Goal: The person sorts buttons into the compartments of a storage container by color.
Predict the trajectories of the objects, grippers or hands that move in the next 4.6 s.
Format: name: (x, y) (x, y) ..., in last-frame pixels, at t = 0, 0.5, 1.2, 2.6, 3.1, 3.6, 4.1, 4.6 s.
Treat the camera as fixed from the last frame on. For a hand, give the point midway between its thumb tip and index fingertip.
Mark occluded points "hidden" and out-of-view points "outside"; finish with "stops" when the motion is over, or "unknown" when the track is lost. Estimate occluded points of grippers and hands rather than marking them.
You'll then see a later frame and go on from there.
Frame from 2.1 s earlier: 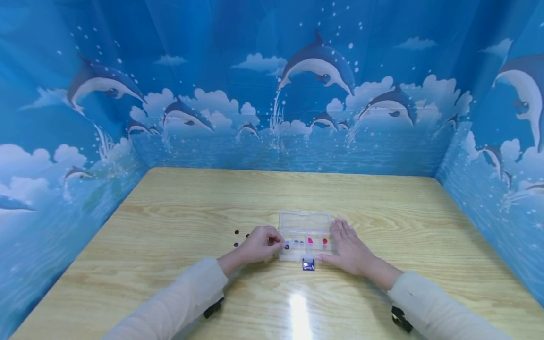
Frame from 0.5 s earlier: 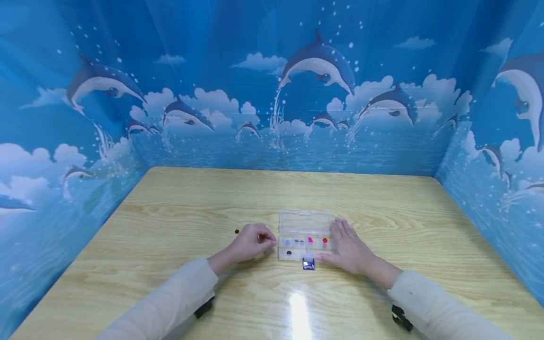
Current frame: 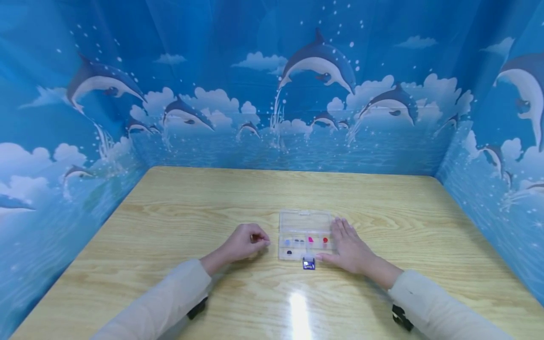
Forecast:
left hand: (268, 244) (257, 243) (250, 240) (237, 243) stops

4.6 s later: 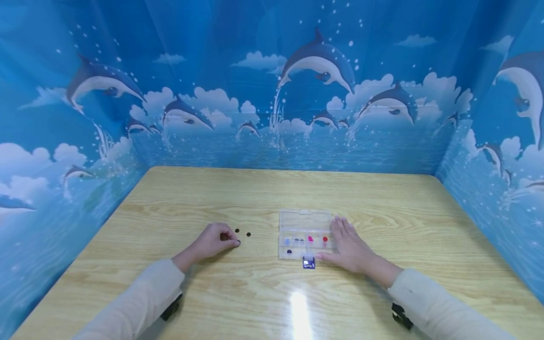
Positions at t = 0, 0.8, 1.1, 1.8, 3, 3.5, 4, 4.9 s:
dark purple button: (238, 242) (242, 240) (245, 240) (252, 239) (264, 239) (267, 238) (273, 238) (284, 242)
left hand: (236, 244) (240, 242) (242, 242) (248, 242) (260, 240) (264, 239) (270, 240) (280, 242)

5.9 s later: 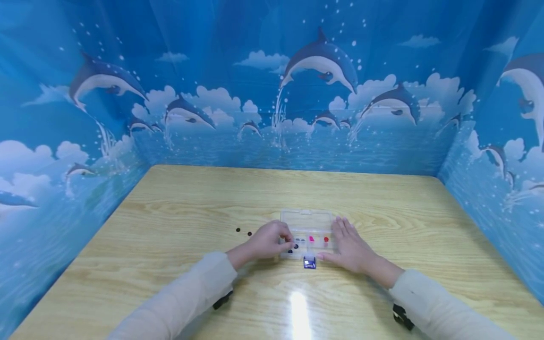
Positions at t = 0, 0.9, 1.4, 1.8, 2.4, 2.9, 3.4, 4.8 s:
left hand: (293, 247) (295, 247) (285, 239) (282, 236) (274, 234) (268, 234) (261, 236) (249, 235)

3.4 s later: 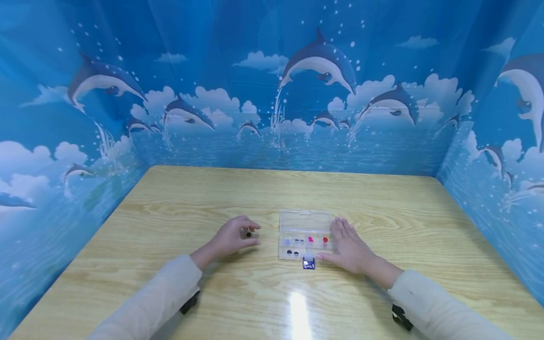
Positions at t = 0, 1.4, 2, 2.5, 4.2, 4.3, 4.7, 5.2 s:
dark brown button: (248, 234) (248, 234) (249, 234) (249, 234) (255, 233) (256, 233) (258, 234) (263, 234)
left hand: (260, 236) (248, 236) (249, 235) (248, 236) (252, 234) (254, 234) (255, 234) (260, 234)

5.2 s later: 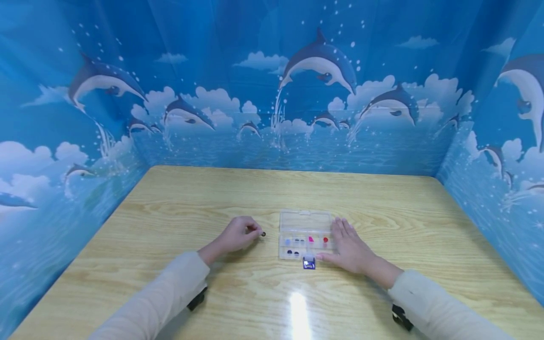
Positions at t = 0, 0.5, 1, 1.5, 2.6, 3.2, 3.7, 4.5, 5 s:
dark brown button: (264, 234) (270, 234) (278, 235) (286, 236) (303, 242) (313, 243) (318, 245) (320, 250) (320, 251)
left hand: (260, 234) (266, 234) (275, 235) (284, 236) (300, 242) (311, 243) (316, 245) (321, 249) (314, 243)

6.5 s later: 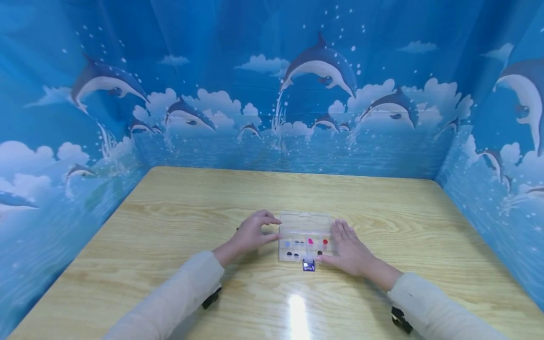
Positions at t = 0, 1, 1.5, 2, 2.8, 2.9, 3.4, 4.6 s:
left hand: (281, 231) (267, 230) (258, 229) (249, 230) (240, 229) stops

